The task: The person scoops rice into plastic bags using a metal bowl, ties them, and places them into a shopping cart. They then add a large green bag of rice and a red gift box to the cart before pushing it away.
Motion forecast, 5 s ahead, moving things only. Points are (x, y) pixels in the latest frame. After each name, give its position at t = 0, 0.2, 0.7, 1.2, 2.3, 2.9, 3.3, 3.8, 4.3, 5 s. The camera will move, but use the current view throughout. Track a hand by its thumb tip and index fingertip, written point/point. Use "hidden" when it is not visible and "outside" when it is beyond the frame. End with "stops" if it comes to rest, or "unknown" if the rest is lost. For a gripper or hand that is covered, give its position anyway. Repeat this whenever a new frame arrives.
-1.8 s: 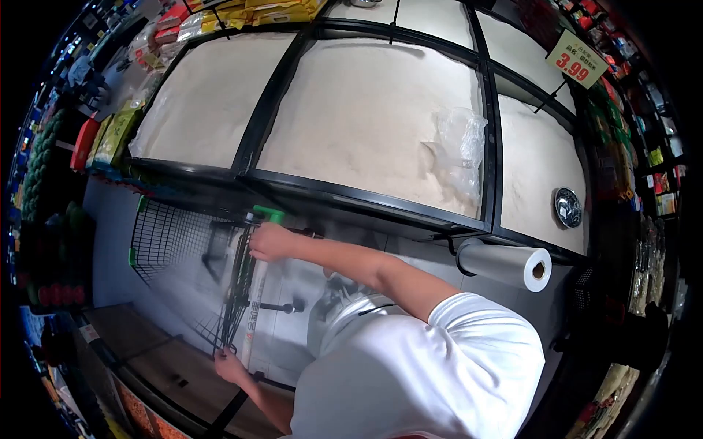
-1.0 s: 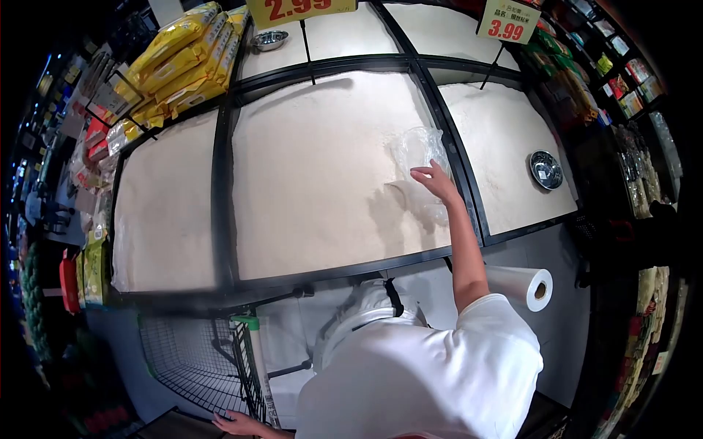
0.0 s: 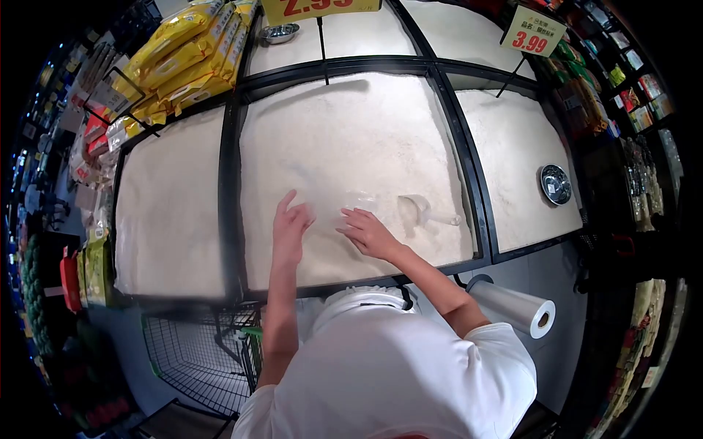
clear plastic bag: (335, 209) (340, 210) (343, 224) (358, 225) (336, 206) (340, 198) (347, 203) (324, 206) stops
clear plastic scoop: (420, 212) (420, 212) (420, 212) (420, 212) (410, 215) (393, 194) (355, 205) (359, 190) (394, 201) (369, 191)
left hand: (307, 210)/(295, 193) (339, 228)/(328, 206) (320, 232)/(292, 214) (314, 232)/(317, 211) (325, 223)/(284, 196) (337, 207)/(297, 183) (344, 224)/(317, 187) (311, 219)/(272, 200) stops
right hand: (350, 236)/(340, 226) (345, 228)/(348, 208) (376, 217)/(366, 214) (399, 206)/(387, 196) (423, 225)/(428, 243) (422, 207)/(425, 227) (366, 216)/(380, 213) (395, 209)/(404, 197) (407, 216)/(412, 223) (408, 211)/(411, 224)

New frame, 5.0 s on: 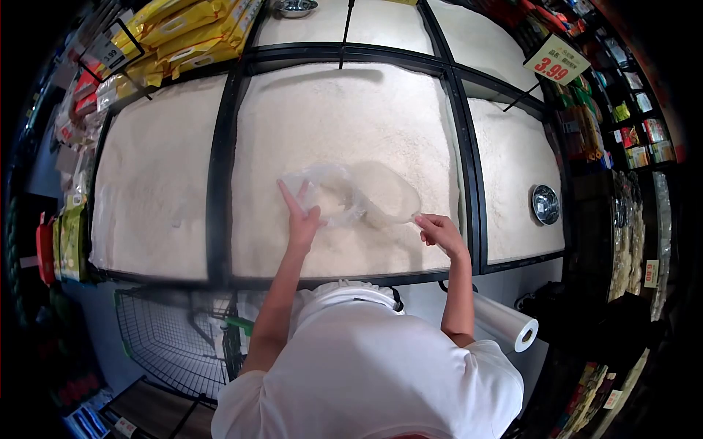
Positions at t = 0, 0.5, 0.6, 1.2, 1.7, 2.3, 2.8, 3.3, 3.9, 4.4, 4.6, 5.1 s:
clear plastic bag: (326, 195) (322, 196) (320, 197) (322, 196) (324, 196) (326, 196) (325, 197) (323, 196) (327, 182) (353, 194) (363, 188) (363, 184)
clear plastic scoop: (387, 194) (346, 197) (347, 193) (431, 216) (441, 213) stops
left hand: (317, 209)/(278, 182) (312, 208)/(273, 180) (311, 209)/(271, 181) (311, 209)/(275, 182) (307, 210)/(276, 180) (306, 211)/(278, 183) (305, 211)/(278, 184) (305, 210)/(277, 183) (257, 169)/(252, 142) (341, 150)/(339, 134) (350, 153)/(349, 146) (424, 242)/(432, 193)
right hand: (416, 217)/(416, 229) (369, 214)/(372, 193) (379, 214)/(382, 193) (444, 228)/(454, 226) (379, 200)/(380, 190) (367, 186)/(366, 180) (370, 187)/(370, 179) (364, 186)/(368, 175) (383, 147)/(380, 146) (378, 169)/(368, 117) (377, 236)/(382, 158) (350, 206)/(344, 182)

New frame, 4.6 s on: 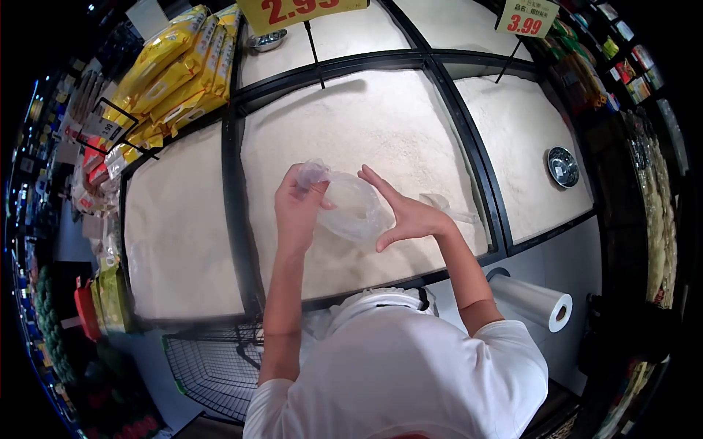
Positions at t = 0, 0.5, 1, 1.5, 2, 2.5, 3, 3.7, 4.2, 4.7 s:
clear plastic bag: (347, 205) (357, 199) (361, 218) (368, 231) (363, 227) (361, 227) (360, 226) (357, 233) (356, 227) (357, 224)
left hand: (326, 176)/(325, 171) (413, 245)/(404, 197) (376, 255)/(372, 220) (345, 228)/(351, 225) (366, 229)/(353, 207) (350, 239)/(348, 229) (349, 232)/(342, 218) (347, 215)/(350, 217) (353, 221)/(354, 217) (354, 221)/(353, 206)
right hand: (374, 247)/(363, 171) (348, 222)/(340, 201) (332, 221)/(322, 205) (368, 199)/(368, 195) (356, 237)/(359, 214) (354, 229)/(357, 223) (356, 230)/(358, 224) (366, 236)/(362, 225) (354, 223)/(354, 214) (360, 214)/(361, 205)

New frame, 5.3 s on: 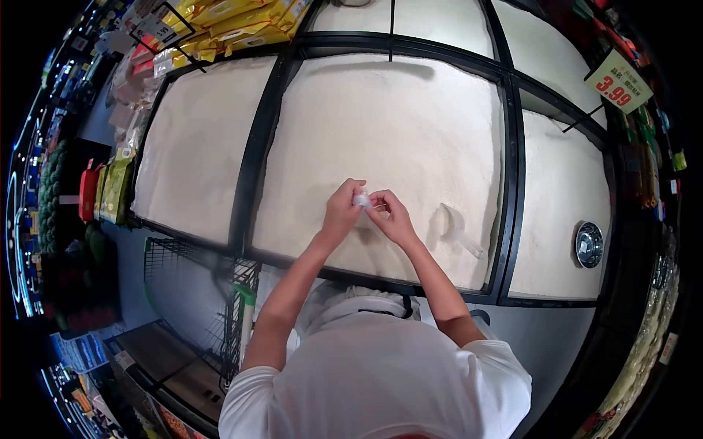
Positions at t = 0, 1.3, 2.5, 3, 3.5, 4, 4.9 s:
wire shopping cart with green trim: (200, 305) (156, 309) (161, 308) (156, 317) (157, 289) (149, 272) (118, 251)
clear plastic bag: (361, 206) (170, 287) (168, 280) (168, 280) (168, 280) hidden hidden
clear plastic scoop: hidden (201, 194) (201, 194) (206, 192) (211, 190) (215, 188) (202, 195)
left hand: (359, 200)/(357, 192) (176, 286)/(175, 286) (210, 328)/(205, 321) (214, 326)/(202, 320) (186, 315)/(193, 319) (178, 302)/(183, 307) (149, 196)/(149, 195)
right hand: (369, 208)/(370, 199) (209, 299)/(205, 297) (205, 278)/(203, 269) (187, 269)/(184, 252) (213, 216)/(207, 204) (222, 200)/(236, 186) (214, 217)/(226, 204)

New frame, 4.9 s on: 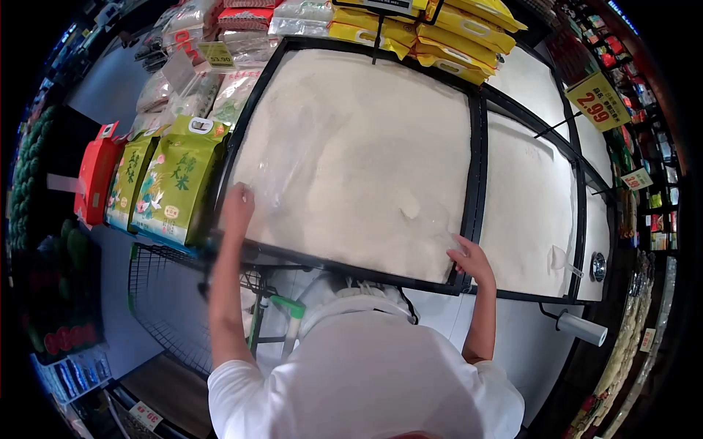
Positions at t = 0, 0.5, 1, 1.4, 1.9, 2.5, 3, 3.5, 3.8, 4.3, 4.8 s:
clear plastic bag: (280, 170) (347, 126) (352, 143) (304, 153) (326, 158) (308, 169) (352, 156) (359, 155) (354, 150) stops
clear plastic scoop: (431, 219) (405, 195) (428, 196) (427, 193) (427, 196) (408, 200) (401, 200) (409, 181) (449, 191) (422, 204) (428, 206)
left hand: (249, 191)/(246, 189) (355, 165)/(360, 161) (340, 182)/(341, 182) (368, 139)/(358, 106) (373, 168)/(379, 162) (346, 188)/(356, 161) (377, 219)/(405, 192) (363, 195)/(378, 152) (355, 177)/(367, 134) (344, 183)/(353, 139) (351, 187)/(363, 142)
right hand: (449, 252)/(452, 237) (414, 234)/(414, 223) (434, 245)/(434, 232) (433, 243)/(432, 230) (435, 246)/(435, 232) (423, 247)/(419, 230) (413, 240)/(411, 224) (433, 221)/(430, 201) (470, 236)/(474, 211) (430, 240)/(431, 226) (445, 254)/(446, 240)

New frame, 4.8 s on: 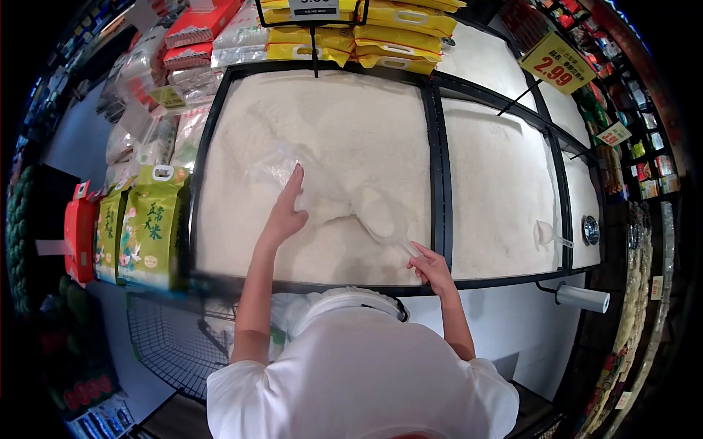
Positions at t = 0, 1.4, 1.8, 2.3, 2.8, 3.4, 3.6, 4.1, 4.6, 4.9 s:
clear plastic bag: (297, 178) (297, 180) (296, 180) (305, 183) (305, 128) (376, 221) (393, 222) (331, 223) (353, 224) (357, 235)
clear plastic scoop: (381, 217) (417, 237) (427, 241) stops
left hand: (299, 214)/(302, 168) (291, 211)/(296, 168) (291, 214)/(292, 173) (273, 188)/(275, 146) (273, 114)/(284, 67) (415, 196)/(424, 194) (426, 231)/(438, 175) (354, 238)/(352, 201) (341, 221)/(345, 228) (331, 210)/(345, 207)
right hand: (411, 261)/(412, 244) (436, 246)/(439, 238) (372, 227)/(381, 200) (343, 168)/(340, 164) (331, 71)/(320, 65) (333, 226)/(337, 180) (355, 218)/(357, 179) (317, 218)/(306, 204) (388, 166)/(382, 176) (360, 234)/(366, 216)

